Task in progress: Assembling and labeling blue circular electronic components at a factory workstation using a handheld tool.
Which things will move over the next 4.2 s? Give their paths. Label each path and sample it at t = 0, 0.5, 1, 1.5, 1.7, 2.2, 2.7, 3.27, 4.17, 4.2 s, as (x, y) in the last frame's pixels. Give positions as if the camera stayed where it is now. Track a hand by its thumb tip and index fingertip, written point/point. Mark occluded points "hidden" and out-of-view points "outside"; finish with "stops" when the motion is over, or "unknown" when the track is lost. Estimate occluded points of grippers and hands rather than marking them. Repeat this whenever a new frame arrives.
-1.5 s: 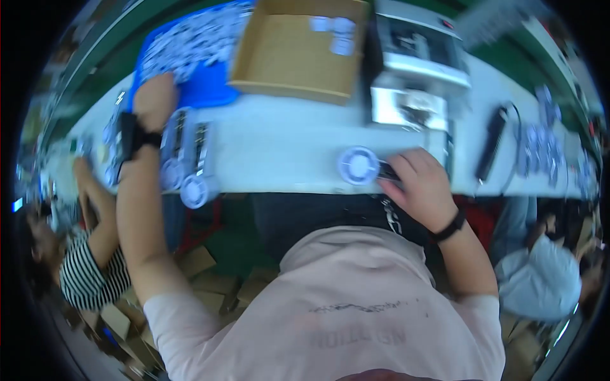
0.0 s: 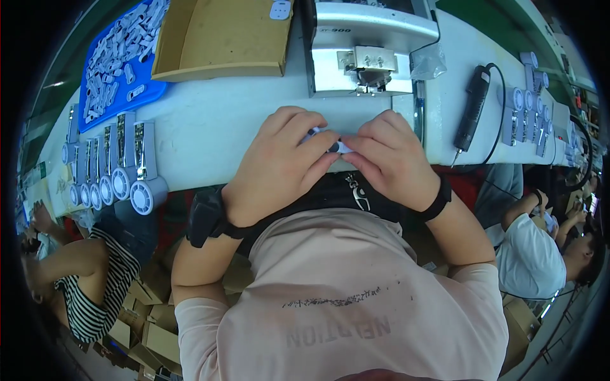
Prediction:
lavender handheld fan body: (326, 140) (335, 142) (343, 163) (344, 161) (349, 162) (52, 114) (66, 126) hidden hidden hidden
lavender handheld fan body: (145, 170) (145, 170) (145, 170) (145, 170) (145, 170) (145, 170) (145, 170) (228, 167) (332, 142) (334, 140)
small lavender handle cover with round hole: (343, 147) (340, 149) (345, 174) hidden hidden hidden hidden hidden hidden hidden
small lavender handle cover with round hole: (135, 92) (135, 92) (135, 92) (135, 92) (135, 92) (135, 92) (135, 92) (146, 82) (361, 151) (360, 145)
left hand: (328, 161)/(333, 139) (325, 160)/(334, 142) (335, 175)/(339, 151) (332, 178)/(330, 155) (335, 175)/(331, 155) (57, 127)/(49, 119) (59, 116)/(56, 110) (148, 86)/(148, 76) (330, 190)/(338, 171) (323, 179)/(330, 155)
right hand: (351, 161)/(348, 145) (358, 166)/(373, 153) (352, 180)/(351, 154) (357, 174)/(350, 143) (359, 175)/(350, 142) (353, 160)/(349, 133) (268, 160)/(242, 139) (262, 165)/(246, 152) (370, 177)/(372, 163) (369, 169)/(371, 155)

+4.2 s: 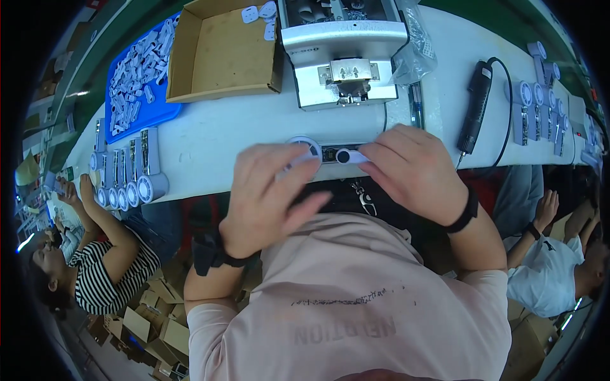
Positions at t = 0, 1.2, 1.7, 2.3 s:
lavender handheld fan body: (326, 153) (344, 156) (344, 152) (344, 165)
small lavender handle cover with round hole: (354, 156) (348, 161) (346, 156) (346, 177)
left hand: (318, 190)/(319, 169) (332, 172)/(335, 156) (332, 168)/(336, 151) (330, 181)/(328, 156)
right hand: (364, 180)/(364, 166) (370, 173)/(366, 162) (367, 168)/(376, 152) (355, 182)/(353, 154)

